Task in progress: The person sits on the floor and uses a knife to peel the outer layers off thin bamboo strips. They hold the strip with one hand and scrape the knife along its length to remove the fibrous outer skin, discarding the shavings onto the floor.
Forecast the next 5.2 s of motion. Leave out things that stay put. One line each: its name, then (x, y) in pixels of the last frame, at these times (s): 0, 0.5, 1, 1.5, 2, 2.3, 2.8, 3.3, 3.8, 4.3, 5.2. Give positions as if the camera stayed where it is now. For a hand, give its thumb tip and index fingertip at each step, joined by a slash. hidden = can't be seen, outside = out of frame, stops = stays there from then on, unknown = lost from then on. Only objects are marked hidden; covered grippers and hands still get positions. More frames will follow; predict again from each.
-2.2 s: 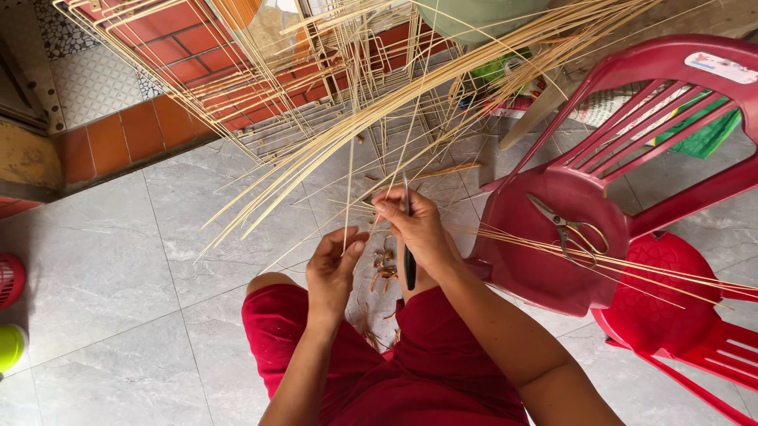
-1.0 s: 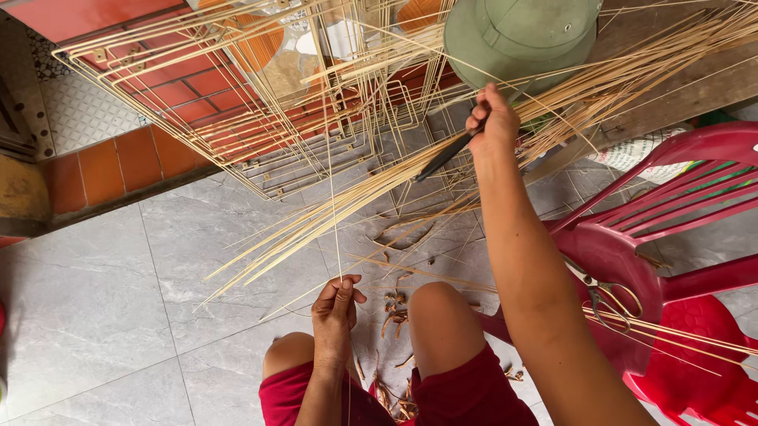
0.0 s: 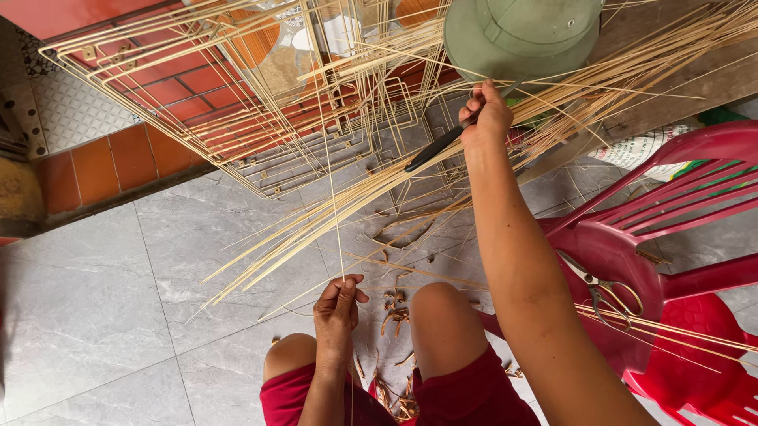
black-handled knife: (456, 134) (447, 140) (452, 109) (470, 168) (468, 252) (436, 259) (476, 275) (504, 344) (638, 273) (576, 354) outside
thin pale bamboo strip: (336, 225) (338, 223) (337, 220) (340, 225) (334, 242) (333, 256) (351, 273) (433, 356) (363, 361) outside outside
thin pale bamboo strip: (488, 79) (486, 75) (506, 59) (522, 93) hidden hidden hidden hidden hidden hidden hidden
left hand: (350, 280)/(362, 277) (350, 280)/(361, 276) (349, 280)/(361, 277) (349, 278)/(361, 275) (342, 272)/(357, 269) (338, 279)/(348, 269) (352, 304)/(358, 290) outside/(354, 412) outside outside outside/(293, 403)
right hand: (486, 80)/(484, 87) (472, 78)/(469, 77) (506, 49)/(499, 50) (488, 111)/(484, 113) (487, 215)/(487, 210) (448, 222)/(445, 224) (491, 239)/(476, 230) (525, 298)/(514, 301) (668, 254)/(655, 252) (604, 319)/(588, 304) outside

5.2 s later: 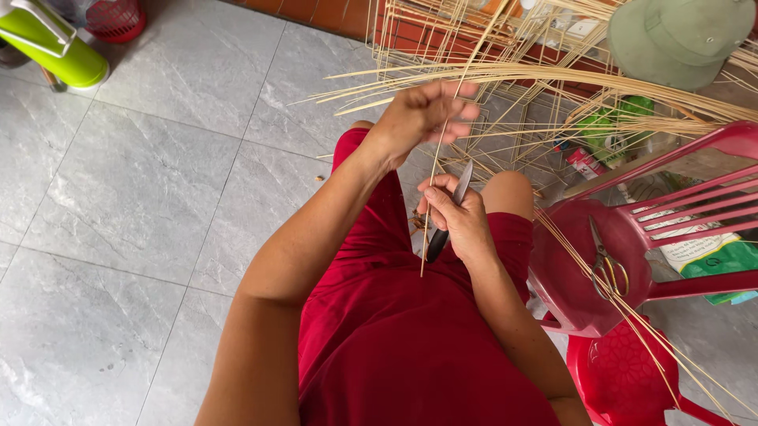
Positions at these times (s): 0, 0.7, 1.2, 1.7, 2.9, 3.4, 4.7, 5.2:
black-handled knife: (450, 211) (467, 209) (511, 200) (491, 219) (486, 245) (488, 246) (467, 243) (470, 229)
thin pale bamboo strip: (450, 112) (483, 113) (542, 147) (503, 159) (490, 139) (488, 140) (490, 138) (499, 129)
left hand: (455, 104)/(471, 91) (445, 215)/(441, 199) (438, 201)/(446, 189) (461, 176)/(464, 164) (471, 185)/(476, 163) (465, 182)/(473, 168) (441, 183)/(436, 170) (429, 185)/(425, 178)
right hand: (430, 189)/(424, 189) (451, 179)/(446, 180) (513, 166)/(507, 159) (503, 181)/(468, 186) (494, 215)/(487, 168) (495, 218)/(486, 172) (455, 216)/(456, 178) (455, 206)/(461, 167)

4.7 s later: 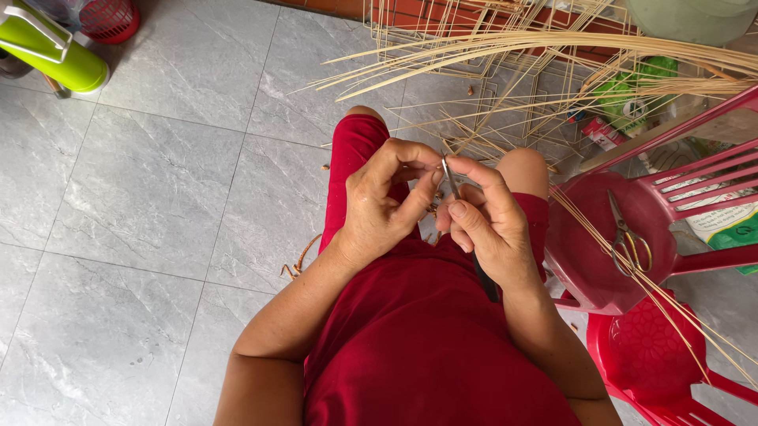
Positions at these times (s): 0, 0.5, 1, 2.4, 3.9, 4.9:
black-handled knife: (468, 231) (470, 215) (462, 231) (541, 198) (589, 216) (483, 267)
thin pale bamboo strip: (486, 118) (496, 108) (499, 107) (527, 151) (496, 174) (411, 130)
left hand: (437, 170)/(430, 157) (423, 173)/(418, 165) (421, 188)/(419, 183) (271, 216)/(266, 195) (317, 223)/(324, 215) (356, 192)/(365, 185)
right hand: (454, 203)/(453, 162) (454, 192)/(458, 151) (445, 203)/(455, 166) (531, 159)/(549, 128) (607, 163)/(627, 151) (461, 227)/(450, 217)

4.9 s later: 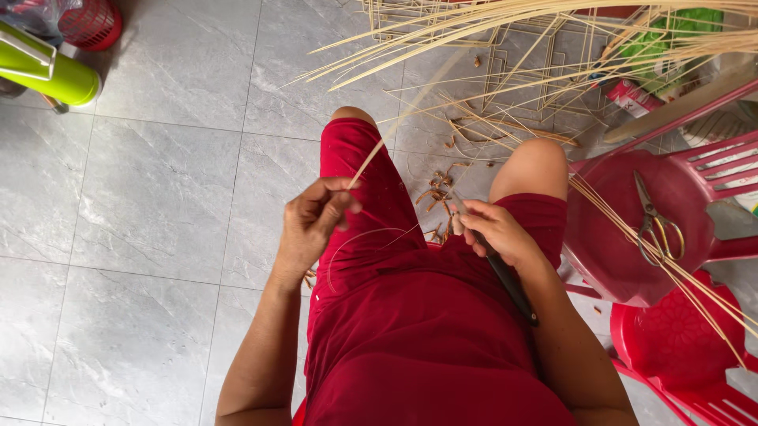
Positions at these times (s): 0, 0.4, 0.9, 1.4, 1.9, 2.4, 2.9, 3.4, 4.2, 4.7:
black-handled knife: (491, 254) (486, 260) (429, 247) (484, 233) (491, 221) (476, 230) (494, 222) (478, 225) (510, 213) (544, 200)
thin pale bamboo strip: (397, 124) (207, 194) (191, 140) (302, 173) (477, 162) (477, 168) (478, 175) (461, 182) (399, 220) (370, 227)
left hand: (346, 197)/(355, 188) (203, 199)/(190, 189) (124, 154)/(127, 157) (341, 151)/(341, 149) (428, 211)/(437, 201) (421, 204)/(427, 201) (389, 227)/(398, 228) (414, 218)/(419, 209) (380, 229)/(390, 226) (351, 235)/(361, 232)
right hand: (465, 216)/(453, 204) (460, 226)/(447, 209) (398, 240)/(410, 240) (475, 182)/(465, 166) (484, 183)/(469, 154) (462, 199)/(452, 176) (481, 187)/(474, 175) (464, 193)/(457, 181) (503, 173)/(495, 163) (554, 151)/(547, 138)

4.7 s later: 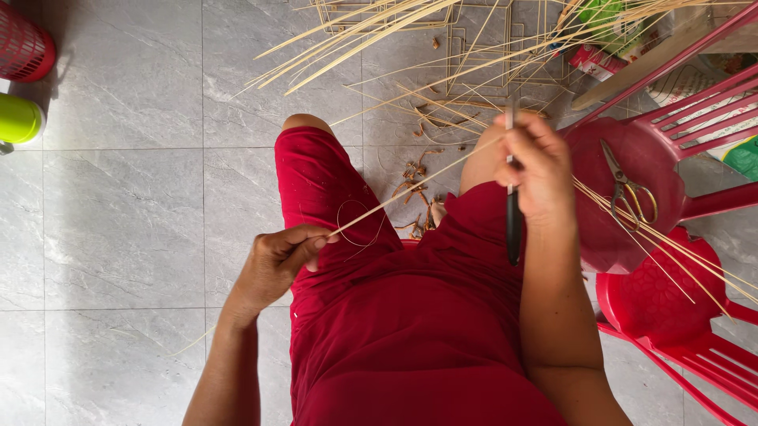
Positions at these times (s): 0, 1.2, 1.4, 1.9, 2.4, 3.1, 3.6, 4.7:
black-handled knife: (512, 183) (462, 217) (479, 206) (511, 206) (516, 204) (451, 226) (501, 206) hidden
thin pale bamboo strip: (338, 232) (385, 208) (360, 221) (336, 206) (422, 177) (402, 188) (326, 141) (528, 197)
left hand: (319, 242)/(330, 238) (371, 223)/(371, 218) (345, 234)/(346, 231) (325, 220)/(326, 216) (344, 223)/(349, 219) (341, 222)/(339, 216) (312, 205)/(312, 199) (361, 181)/(361, 177)
right hand: (516, 133)/(508, 119) (448, 181)/(435, 163) (468, 168)/(456, 150) (504, 165)/(496, 125) (510, 164)/(499, 129) (434, 194)/(421, 172) (482, 174)/(480, 139) unknown

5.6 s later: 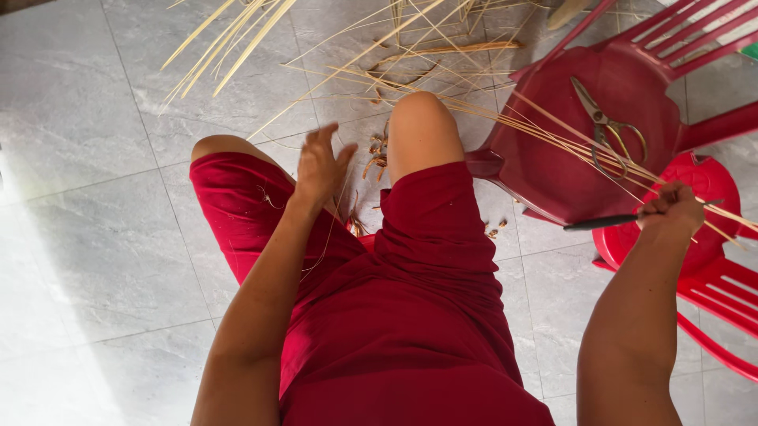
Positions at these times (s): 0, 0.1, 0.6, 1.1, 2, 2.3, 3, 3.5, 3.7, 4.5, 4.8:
black-handled knife: (646, 215) (642, 215) (627, 219) (577, 193) (413, 53) (409, 50) (385, 78) (468, 33) (491, 53) (330, 169) (348, 203)
thin pale bamboo strip: (651, 178) (647, 177) (626, 183) (628, 153) (628, 153) (628, 153) (628, 153) hidden hidden hidden hidden
wider tapered bamboo strip: (426, 9) (426, 9) (426, 9) (426, 9) (412, 11) outside (308, 34) (222, 94) (277, 73) (281, 129) (260, 148)
left hand: (354, 145)/(336, 123) (355, 165)/(336, 148) (185, 152)/(202, 140) (242, 83)/(252, 55) (345, 110)/(347, 104) (341, 104)/(344, 96) (215, 77)/(227, 67) (127, 131)/(122, 114) (131, 127)/(127, 108) (225, 157)/(192, 114) (227, 156)/(161, 105)
right hand: (682, 183)/(680, 188) (673, 183)/(672, 185) (651, 199)/(643, 188) (615, 142)/(607, 141) outside outside outside outside outside (297, 161)/(303, 167) (310, 189)/(315, 186)

